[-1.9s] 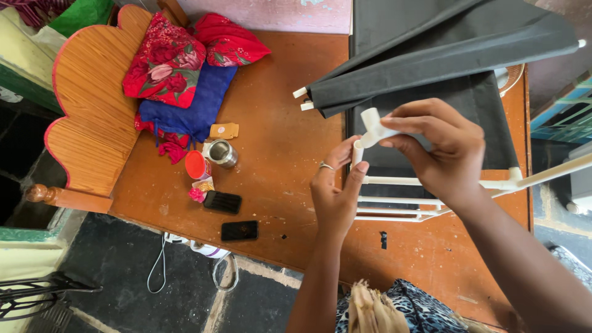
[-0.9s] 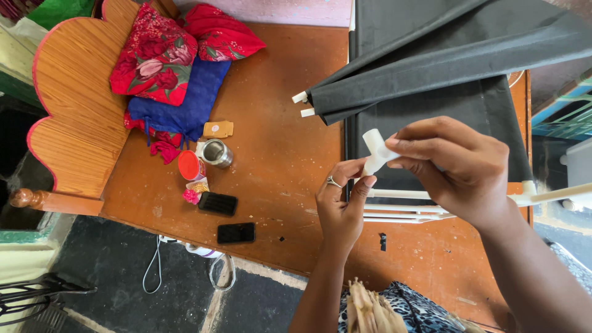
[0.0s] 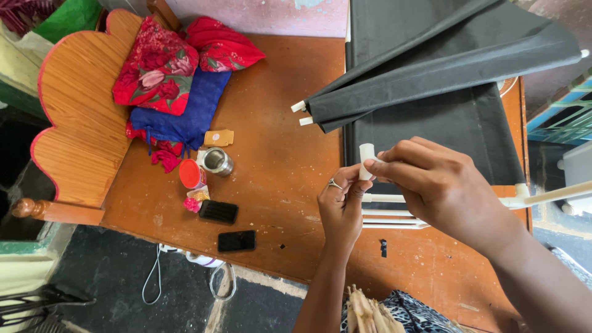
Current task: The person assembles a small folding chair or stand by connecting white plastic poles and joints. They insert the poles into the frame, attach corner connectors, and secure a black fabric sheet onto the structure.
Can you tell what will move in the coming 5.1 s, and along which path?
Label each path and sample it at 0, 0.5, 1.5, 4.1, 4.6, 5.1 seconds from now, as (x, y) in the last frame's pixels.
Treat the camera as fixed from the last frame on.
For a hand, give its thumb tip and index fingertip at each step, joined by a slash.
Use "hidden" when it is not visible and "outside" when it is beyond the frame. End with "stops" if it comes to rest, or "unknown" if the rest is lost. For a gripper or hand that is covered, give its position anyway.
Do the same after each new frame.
white plastic corner connector: (367, 161) (368, 161) (412, 188) stops
white frame rack with black fabric shelves: (426, 125) (426, 125) (398, 142) hidden (420, 97) (452, 91)
white plastic pole: hidden hidden hidden (460, 154) (529, 160) outside
white plastic pole: hidden hidden (493, 118) (414, 131) (480, 195) outside
left hand: (367, 179)/(368, 170) (365, 173)/(369, 168) (308, 198)/(305, 179) unknown
right hand: (400, 180)/(372, 164) (378, 164)/(373, 151) (447, 224)/(490, 200) (440, 148)/(445, 142) (489, 223)/(493, 218) outside

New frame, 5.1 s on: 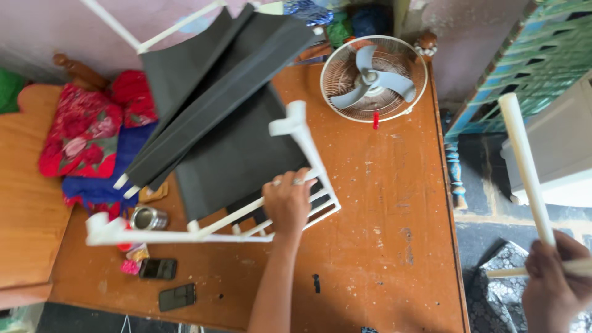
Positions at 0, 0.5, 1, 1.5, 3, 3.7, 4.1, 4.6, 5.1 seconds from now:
white frame rack with black fabric shelves: (236, 153) (258, 175) (255, 201) (263, 197) (181, 213) (206, 207) (208, 197) (204, 201) (203, 201)
white plastic pole: (527, 171) (380, 286) (298, 141) (292, 132) (284, 221) (244, 228) stops
white plastic pole: (532, 271) (267, 263) (237, 174) (225, 185) (166, 224) stops
left hand: (311, 179)/(304, 171) (330, 244)/(326, 236) (269, 283)/(269, 278) (223, 280)/(220, 274) (75, 269)/(142, 228) (281, 269)/(263, 233) (259, 248)/(265, 232) (258, 257)/(265, 249) (266, 257)/(271, 242)
right hand: (537, 250)/(536, 247) (328, 301)/(329, 280) (276, 166)/(285, 161) (246, 164)/(261, 152) (166, 274)/(138, 265) (323, 244)/(321, 219) (334, 233)/(324, 215) (329, 241)/(312, 222) (313, 242)/(295, 220)

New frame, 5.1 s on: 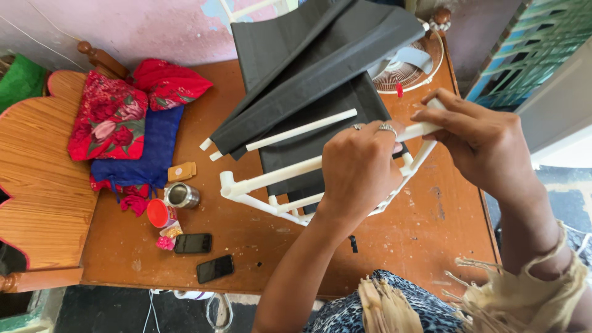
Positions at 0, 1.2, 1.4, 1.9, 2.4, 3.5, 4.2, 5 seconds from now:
white frame rack with black fabric shelves: (313, 125) (322, 136) (320, 139) (333, 125) (385, 125) hidden (310, 142) (297, 150)
white plastic pole: (331, 159) (348, 175) (348, 175) (348, 175) (348, 175) hidden hidden hidden
white plastic pole: (302, 130) (302, 130) (301, 137) hidden hidden hidden (313, 172) (390, 183)
left hand: (393, 148)/(401, 131) (204, 212)/(229, 162) (274, 200)/(274, 188) (311, 202)/(295, 198) (298, 159)/(305, 144) (230, 165)/(215, 160) (214, 210)/(219, 208) (318, 239)/(306, 226)
right hand: (432, 132)/(425, 107) (400, 86)/(372, 95) (345, 129)/(337, 113) unknown

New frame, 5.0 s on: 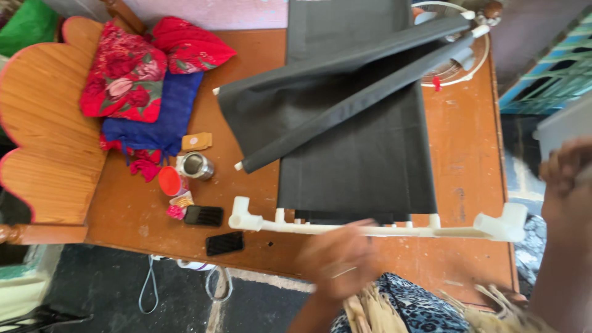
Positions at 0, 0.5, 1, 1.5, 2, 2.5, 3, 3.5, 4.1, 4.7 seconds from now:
white frame rack with black fabric shelves: (356, 139) (367, 140) (380, 141) (388, 138) (392, 138) (389, 138) (381, 145) (379, 152) (372, 154) (373, 153)
white plastic pole: (457, 189) (569, 216) outside outside (517, 128) (511, 181) (462, 218) (438, 199) (432, 181) (431, 190)
left hand: (369, 240)/(358, 225) (251, 210)/(275, 189) (298, 195)/(311, 182) (297, 181)/(311, 199) (298, 184)/(311, 203) (297, 185)/(311, 202) (299, 189)/(318, 196) (304, 183)/(325, 194) (306, 178)/(325, 192) (304, 177)/(322, 190)
right hand: (589, 147)/(561, 160) (554, 204)/(506, 205) outside/(582, 136) (537, 172)/(540, 143) (509, 154)/(550, 148) (512, 160)/(538, 149) (523, 228)/(512, 198) (517, 201)/(490, 183) (507, 182)/(484, 160) (494, 187)/(477, 169)

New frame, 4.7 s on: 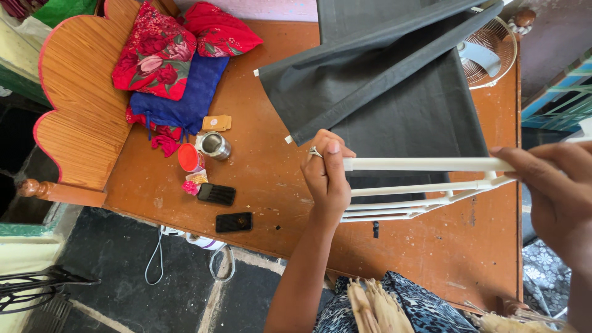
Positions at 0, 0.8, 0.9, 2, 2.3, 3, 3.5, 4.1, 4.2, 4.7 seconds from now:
white frame rack with black fabric shelves: (402, 120) (424, 111) (424, 111) (416, 109) (413, 104) (431, 110) (440, 107) (458, 108) (453, 114) (427, 127)
white plastic pole: (453, 164) (458, 165) (436, 170) (433, 160) (426, 162) (466, 157) stops
black fabric sheet with poles: (367, 67) (367, 67) (367, 67) (367, 67) (367, 67) (367, 67) (367, 67) (367, 67) (367, 67) (393, 128)
left hand: (332, 142)/(347, 159) (396, 164)/(392, 149) (494, 183)/(490, 150) (499, 162)/(509, 145) (503, 163)/(506, 147) (328, 108)/(337, 107) (308, 123)/(340, 112) (502, 168)/(491, 141) (581, 220)/(556, 153) (342, 110)/(332, 101)
right hand: (515, 169)/(500, 149) outside outside/(577, 121) (558, 138)/(536, 144) (539, 146)/(518, 151) outside/(579, 83) outside/(529, 84) outside outside (419, 201)/(445, 173)

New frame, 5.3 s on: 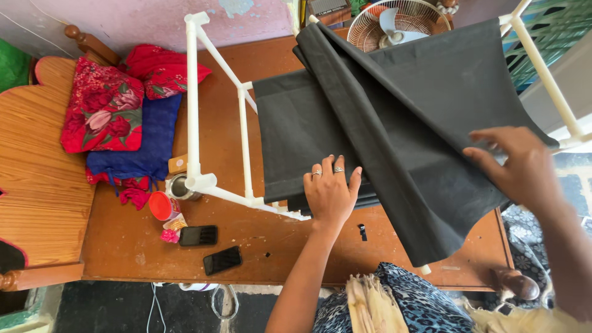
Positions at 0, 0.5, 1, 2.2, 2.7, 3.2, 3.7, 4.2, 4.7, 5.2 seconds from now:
black fabric sheet with poles: (398, 143) (389, 129) (394, 131) (395, 133) (383, 133) (362, 110) (359, 100) (362, 69) (361, 65) (348, 65)
left hand: (357, 168)/(339, 158) (343, 166)/(323, 147) (347, 170)/(342, 147) (360, 191)/(359, 181) (187, 152)/(181, 140) (230, 91)/(192, 55) (226, 94)/(202, 49) (225, 95)/(199, 48) (226, 95)/(201, 48) (233, 90)/(206, 45)
right hand: (464, 160)/(474, 141) (421, 211)/(401, 176) (485, 175)/(454, 153) (429, 102)/(418, 86) (388, 70)/(386, 56) (390, 39)/(375, 24) (383, 26)/(366, 19) outside outside (360, 58)/(356, 48)

